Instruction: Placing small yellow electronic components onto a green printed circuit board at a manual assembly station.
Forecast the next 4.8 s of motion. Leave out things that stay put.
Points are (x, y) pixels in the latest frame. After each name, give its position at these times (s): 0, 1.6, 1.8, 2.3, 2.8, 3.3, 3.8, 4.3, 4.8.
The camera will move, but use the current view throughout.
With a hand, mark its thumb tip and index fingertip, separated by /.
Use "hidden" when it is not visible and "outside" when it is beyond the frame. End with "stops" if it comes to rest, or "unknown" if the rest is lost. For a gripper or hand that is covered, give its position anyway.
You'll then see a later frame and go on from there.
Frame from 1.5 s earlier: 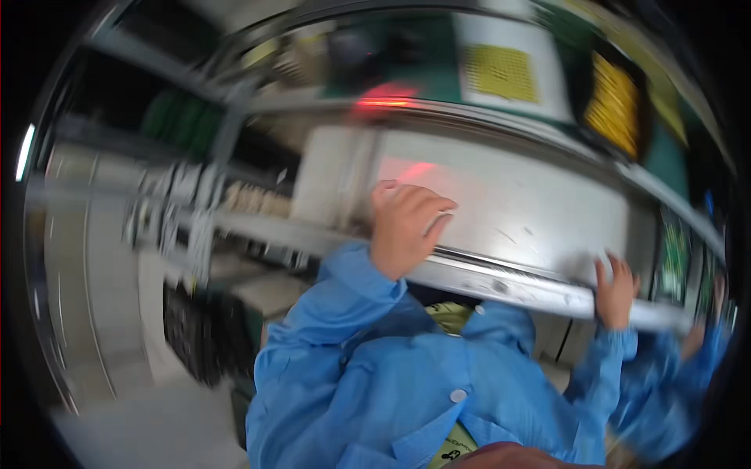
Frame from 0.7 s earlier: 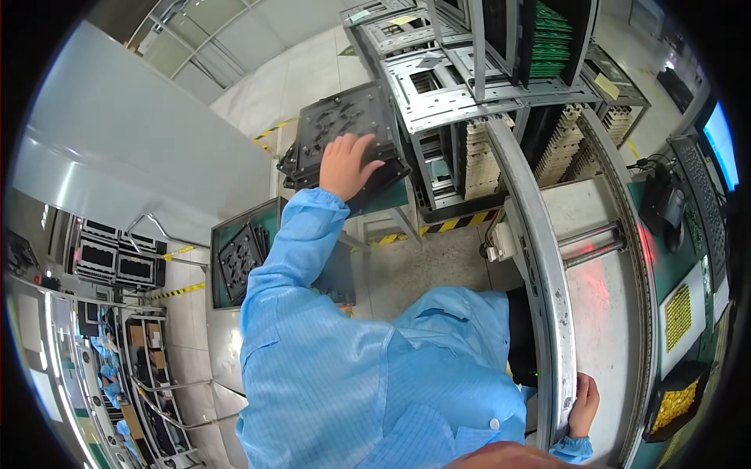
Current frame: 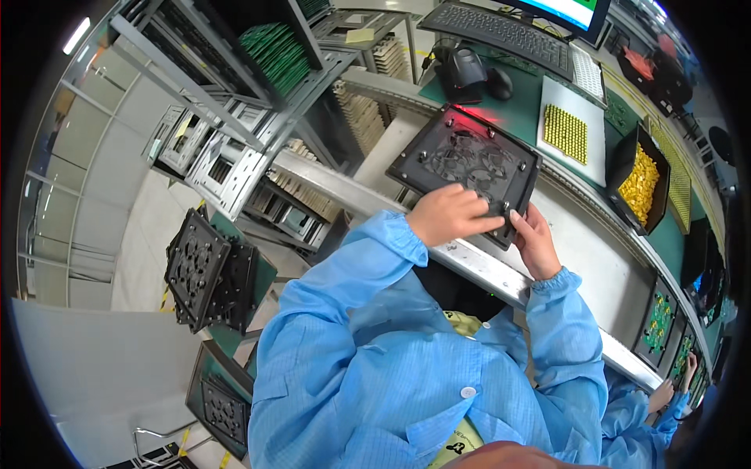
black square fixture tray: (467, 168) (490, 182) stops
small stack of black fixture trays: (224, 413) (224, 413) (234, 406) (212, 403) (168, 377) (175, 240) (183, 219) (180, 264) (210, 242)
left hand: (473, 224)/(506, 219) (236, 415)/(236, 421) (235, 405)/(240, 407) (217, 411)/(223, 405) (183, 403)/(186, 397) (192, 294)/(150, 316) (198, 250)/(178, 225) (228, 297)/(195, 257) (219, 213)/(198, 184)
right hand: (512, 211)/(509, 196) (507, 227)/(503, 209) (515, 224)/(511, 208) (513, 226)/(504, 214) (504, 236)/(496, 226) (502, 242)/(495, 237) (501, 248)/(495, 241) (500, 249)/(494, 242) (507, 258)/(502, 251)

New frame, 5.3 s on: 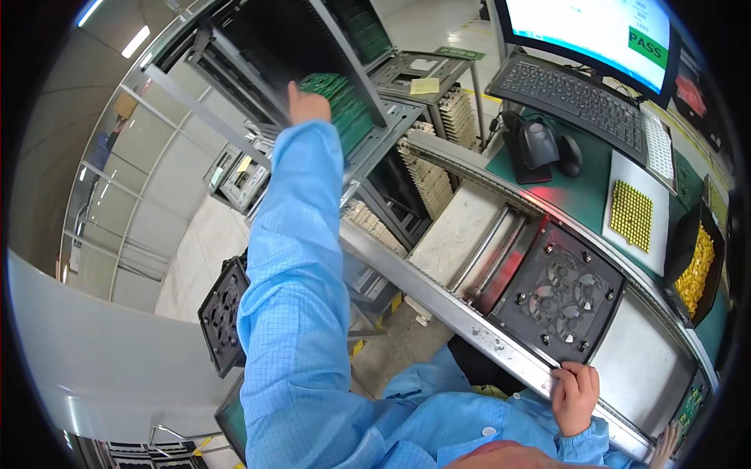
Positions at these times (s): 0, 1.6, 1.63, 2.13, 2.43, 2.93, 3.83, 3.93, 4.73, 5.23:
green printed circuit board: hidden (558, 203) (556, 204) (539, 189) (571, 290) (562, 208) (563, 196) (556, 200) (565, 179) (584, 212)
left hand: (315, 106)/(310, 110) (519, 216)/(527, 218) (515, 220)/(524, 222) (507, 214)/(515, 216) (529, 261)/(523, 269) (518, 183)/(520, 187) (519, 175)/(522, 175) (521, 178)/(521, 176) (503, 167)/(497, 166) (495, 167)/(489, 164)
right hand: (563, 384)/(560, 375) (554, 370)/(561, 357) (555, 370)/(562, 357) (555, 372)/(562, 358) (601, 330)/(613, 302) (595, 231)/(599, 213) (603, 204)/(590, 207) (598, 209)/(584, 211) (542, 198)/(566, 183) (596, 229)/(596, 218)

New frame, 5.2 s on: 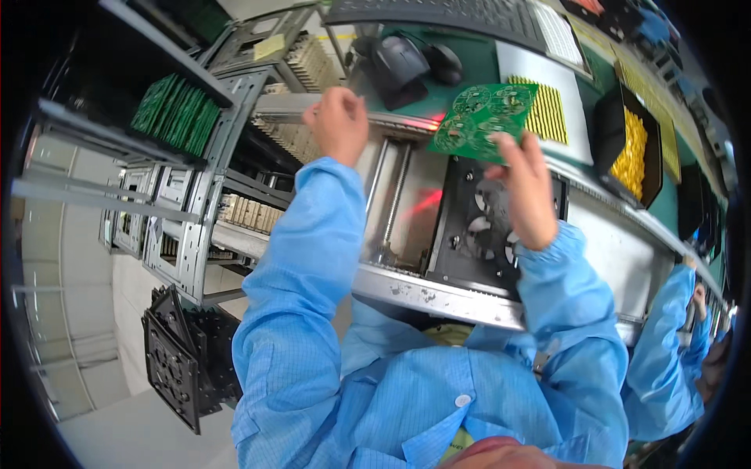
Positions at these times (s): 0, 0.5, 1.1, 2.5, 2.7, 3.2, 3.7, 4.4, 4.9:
green printed circuit board: (483, 121) (509, 233) (511, 226) stops
left hand: (363, 101)/(354, 101) (447, 154)/(438, 150) (472, 228)/(482, 209) (493, 250)/(516, 203) (487, 201)/(495, 172) (479, 180)/(492, 158) (503, 195)/(514, 181) (488, 271)/(503, 248) (513, 260)/(525, 237)
right hand: (505, 136)/(501, 124) (536, 199)/(538, 194) (539, 196)/(552, 191) (550, 207)/(556, 201) (550, 207)/(553, 204) unknown

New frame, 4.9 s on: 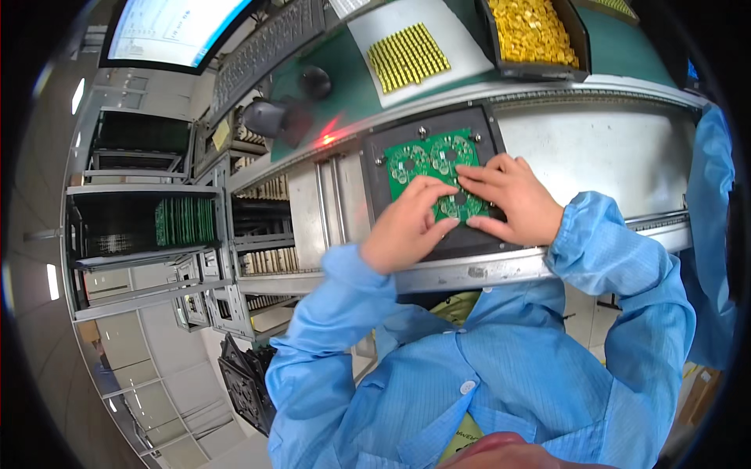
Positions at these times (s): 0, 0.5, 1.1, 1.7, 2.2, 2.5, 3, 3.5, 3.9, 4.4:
small yellow and black component: hidden hidden hidden (394, 130) (417, 153) (418, 153) (423, 149) stops
small yellow and black component: hidden hidden hidden hidden (454, 114) (452, 141) (448, 187) (446, 191) (448, 189) (452, 188)
left hand: (444, 217)/(445, 188) (388, 98)/(384, 89) (387, 95)/(383, 91) (394, 135)/(392, 131) (411, 158)/(416, 153) (410, 157)/(417, 151) (396, 157)/(399, 152) (383, 178)/(390, 176) (375, 177)/(379, 171) (383, 180)/(390, 174)
right hand: (478, 226)/(464, 182) (462, 140)/(455, 119) (421, 87)/(425, 81) (466, 73)/(459, 66) (462, 115)/(466, 108) (472, 167)/(471, 158) (455, 193)/(450, 182) (452, 196)/(444, 187) (453, 191)/(447, 184) (456, 191)/(451, 183)

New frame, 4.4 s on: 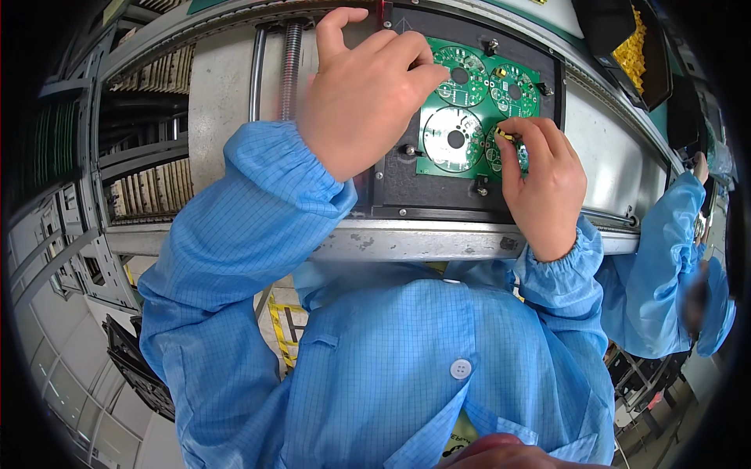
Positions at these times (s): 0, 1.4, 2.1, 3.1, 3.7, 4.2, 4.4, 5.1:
small yellow and black component: hidden (448, 57) (447, 60) (472, 61) stops
small yellow and black component: (505, 135) (527, 144) stops
small yellow and black component: hidden (540, 107) (536, 112) (517, 129) (467, 120) (474, 114) (474, 114) (472, 121)
left hand: (416, 83)/(431, 79) (438, 52)/(478, 25) (435, 53)/(475, 33) (490, 135)/(494, 119) (438, 98)/(466, 72) (439, 90)/(453, 64) (442, 93)/(453, 68) (445, 94)/(458, 73)
right hand: (507, 140)/(508, 130) (545, 123)/(541, 108) (543, 128)/(538, 115) (524, 138)/(517, 120) (473, 129)/(477, 116) (483, 123)/(486, 108) (481, 124)/(484, 112) (487, 137)/(484, 123)

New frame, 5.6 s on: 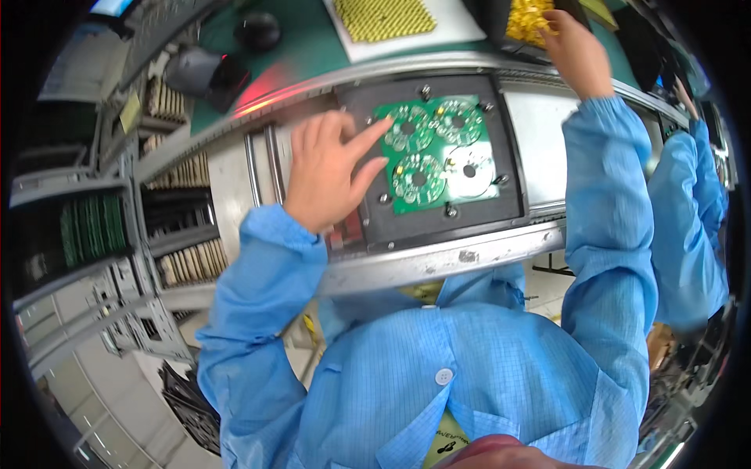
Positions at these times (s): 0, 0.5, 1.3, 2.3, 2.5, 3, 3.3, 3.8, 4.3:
small yellow box capacitor: hidden hidden hidden (423, 109) (411, 118) (429, 118) (432, 117) stops
small yellow box capacitor: hidden hidden hidden (491, 71) (491, 77) (499, 66) (498, 67) (450, 104) (446, 106)
left hand: (376, 165)/(383, 128) (399, 146)/(404, 114) (437, 54)/(478, 75) (420, 113)/(421, 107) (407, 126)/(406, 115) (423, 119)/(423, 113) (426, 122)/(428, 117) (406, 143)/(400, 126) (403, 156)/(400, 137)
right hand: (529, 25)/(533, 11) outside (482, 76)/(471, 76) (491, 75)/(470, 70) (496, 79)/(478, 73) (509, 68)/(489, 59) (508, 69)/(488, 60) (454, 107)/(449, 97) (449, 107)/(446, 98)

